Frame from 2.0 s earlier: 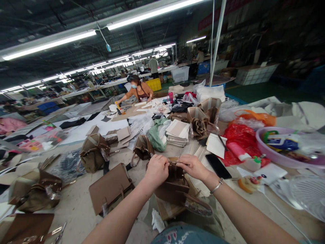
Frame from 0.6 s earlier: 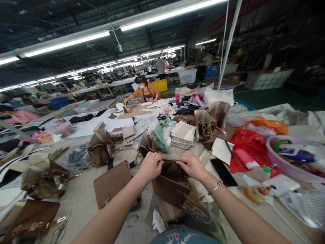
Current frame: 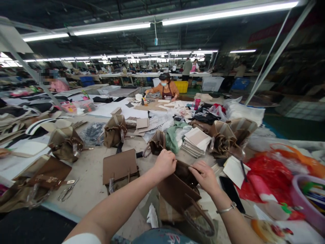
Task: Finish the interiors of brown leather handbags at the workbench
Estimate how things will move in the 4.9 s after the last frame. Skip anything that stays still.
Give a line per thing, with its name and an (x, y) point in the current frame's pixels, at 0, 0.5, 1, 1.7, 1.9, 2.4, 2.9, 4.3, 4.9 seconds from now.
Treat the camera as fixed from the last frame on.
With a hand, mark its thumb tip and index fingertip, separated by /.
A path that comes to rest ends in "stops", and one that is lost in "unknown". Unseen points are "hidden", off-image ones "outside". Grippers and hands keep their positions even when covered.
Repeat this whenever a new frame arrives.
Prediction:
brown leather handbag with plastic-wrapped handles: (179, 188) (177, 190) (176, 189) (174, 184) (176, 184) (174, 184) (175, 186) (178, 184) (175, 183)
left hand: (175, 161)/(174, 163) (174, 160)/(173, 163) (173, 161)/(173, 163) (162, 167)/(168, 164) (170, 169)/(173, 162) (174, 161)/(172, 161) (174, 159)/(172, 161) (172, 159)/(171, 160) (172, 158)/(171, 159)
right hand: (191, 168)/(190, 171) (184, 170)/(183, 163) (180, 169)/(182, 167) (182, 168)/(185, 173) (183, 169)/(186, 173) (183, 169)/(185, 172) (179, 172)/(182, 163) (179, 165)/(183, 169) (174, 164)/(176, 162)

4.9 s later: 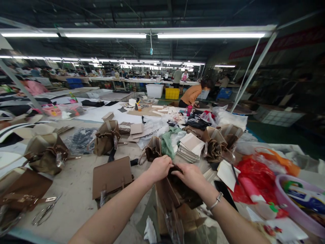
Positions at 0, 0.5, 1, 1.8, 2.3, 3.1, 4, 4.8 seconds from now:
left hand: (172, 165)/(171, 166) (166, 171)/(171, 162) (169, 166)/(170, 165) (170, 166)/(170, 168) (170, 165)/(170, 167) (167, 168)/(169, 166) (170, 166)/(170, 164) (171, 165)/(171, 167)
right hand: (174, 171)/(176, 169) (176, 167)/(179, 170) (176, 166)/(179, 170) (176, 167)/(179, 170) (174, 170)/(178, 167) (175, 164)/(177, 167) stops

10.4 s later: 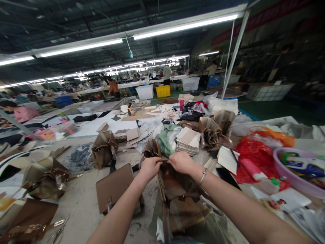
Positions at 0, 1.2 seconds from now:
left hand: (161, 163)/(163, 162) (150, 152)/(159, 151)
right hand: (168, 162)/(173, 163) (177, 171)/(175, 167)

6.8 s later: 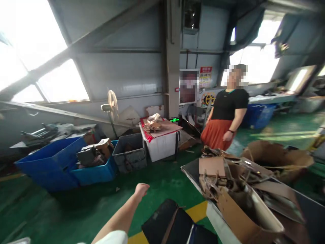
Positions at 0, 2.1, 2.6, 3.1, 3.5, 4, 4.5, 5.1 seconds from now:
brown leather handbag with plastic-wrapped handles: hidden hidden hidden (255, 182) (182, 218) (186, 234) (184, 232) (194, 226)

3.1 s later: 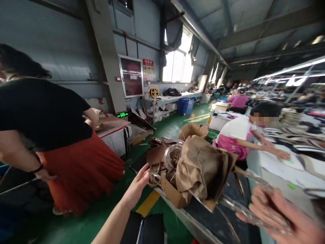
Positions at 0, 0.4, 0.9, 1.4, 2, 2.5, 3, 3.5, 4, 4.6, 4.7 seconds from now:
brown leather handbag with plastic-wrapped handles: (202, 171) outside outside outside outside hidden hidden hidden hidden hidden hidden
left hand: (144, 173)/(147, 166) (104, 229)/(115, 228) (98, 208)/(96, 215) (92, 231)/(98, 236) (148, 239)/(151, 228) unknown
right hand: (265, 202)/(255, 210) outside (192, 235)/(193, 240) outside outside unknown

